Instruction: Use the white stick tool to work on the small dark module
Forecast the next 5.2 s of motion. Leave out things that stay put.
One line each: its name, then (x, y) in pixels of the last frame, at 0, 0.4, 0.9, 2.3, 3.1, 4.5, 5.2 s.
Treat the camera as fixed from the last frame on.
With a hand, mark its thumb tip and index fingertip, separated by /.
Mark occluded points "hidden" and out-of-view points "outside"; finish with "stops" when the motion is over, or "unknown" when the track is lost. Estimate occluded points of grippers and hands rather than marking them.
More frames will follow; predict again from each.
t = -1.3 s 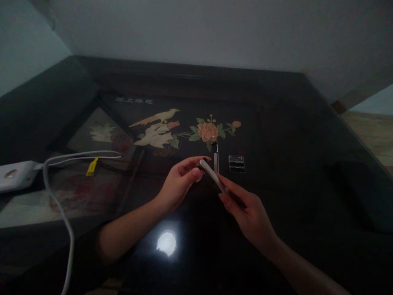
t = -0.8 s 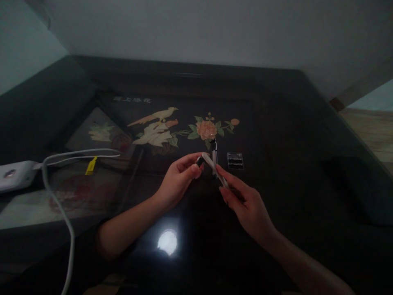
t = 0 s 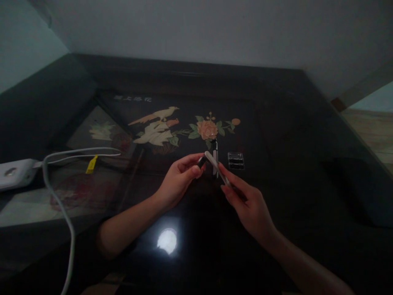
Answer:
white stick tool: (217, 168) (214, 172) (216, 170) (218, 168) (218, 168) (209, 176) (217, 168)
right hand: (223, 186)/(216, 165) (220, 193)/(212, 170) (221, 188)/(215, 167) (222, 188)/(216, 167) (222, 187)/(216, 166) (217, 197)/(208, 176) (223, 187)/(216, 166)

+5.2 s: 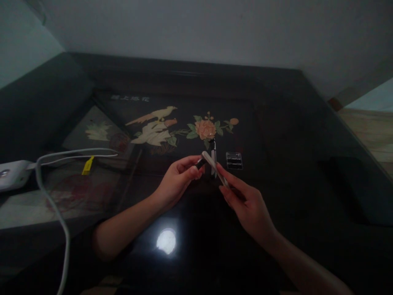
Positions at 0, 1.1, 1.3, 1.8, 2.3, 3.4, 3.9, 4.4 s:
white stick tool: (216, 168) (211, 172) (215, 167) (208, 176) (215, 168) (210, 172) (212, 169) (208, 175)
right hand: (221, 187)/(214, 166) (218, 190)/(210, 169) (221, 186)/(214, 165) (216, 197)/(207, 175) (222, 188)/(213, 166) (219, 193)/(212, 169) (220, 190)/(212, 168) (217, 197)/(207, 175)

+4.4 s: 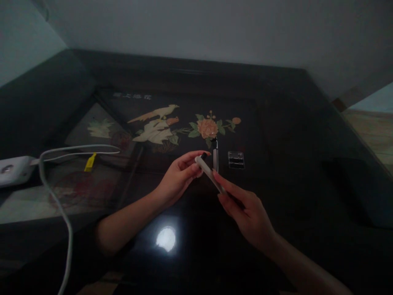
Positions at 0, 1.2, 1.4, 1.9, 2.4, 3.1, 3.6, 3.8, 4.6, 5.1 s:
white stick tool: (210, 174) (209, 175) (215, 169) (215, 169) (210, 174) (216, 168) (211, 172) (216, 168) (210, 175) (218, 165)
right hand: (219, 197)/(209, 174) (219, 197)/(208, 174) (222, 189)/(214, 167) (222, 190)/(213, 169) (220, 196)/(209, 174) (223, 188)/(214, 168) (220, 193)/(210, 172) (223, 188)/(214, 167) (218, 197)/(208, 176) (225, 185)/(217, 165)

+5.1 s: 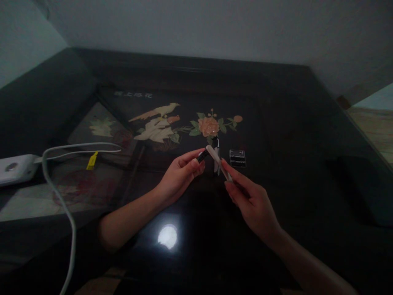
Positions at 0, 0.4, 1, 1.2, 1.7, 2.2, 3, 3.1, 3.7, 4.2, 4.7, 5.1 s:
white stick tool: (219, 163) (219, 164) (217, 166) (212, 172) (219, 164) (212, 173) (219, 165) (216, 167) (215, 169) (217, 166) (213, 170) (219, 164)
right hand: (227, 183)/(219, 162) (226, 184)/(219, 164) (224, 187)/(216, 166) (221, 194)/(210, 171) (226, 184)/(218, 164) (220, 195)/(210, 173) (224, 185)/(217, 164) (222, 188)/(215, 166) (223, 189)/(214, 168) (224, 187)/(216, 165) (222, 191)/(211, 170) (226, 184)/(218, 165)

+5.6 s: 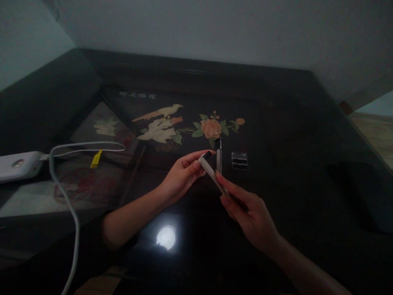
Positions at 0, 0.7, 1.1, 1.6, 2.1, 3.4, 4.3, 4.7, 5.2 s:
white stick tool: (213, 175) (222, 166) (222, 166) (213, 175) (221, 168) (218, 170) (221, 167) (214, 175) (216, 170)
right hand: (221, 198)/(211, 176) (227, 188)/(220, 167) (226, 188)/(220, 168) (220, 198)/(212, 176) (225, 189)/(219, 169) (223, 192)/(216, 170) (227, 187)/(220, 167) (222, 196)/(212, 174) (224, 191)/(216, 170)

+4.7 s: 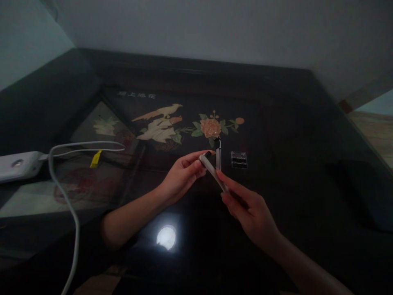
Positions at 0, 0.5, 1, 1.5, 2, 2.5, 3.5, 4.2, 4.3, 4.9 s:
white stick tool: (214, 173) (216, 169) (219, 167) (214, 172) (222, 164) (213, 172) (214, 171) (221, 165) (222, 164) (212, 175)
right hand: (222, 194)/(212, 172) (224, 189)/(216, 168) (227, 187)/(218, 167) (223, 193)/(212, 171) (228, 183)/(221, 164) (221, 194)/(211, 173) (223, 193)/(213, 171) (228, 184)/(219, 164) (229, 184)/(220, 164) (221, 196)/(208, 174)

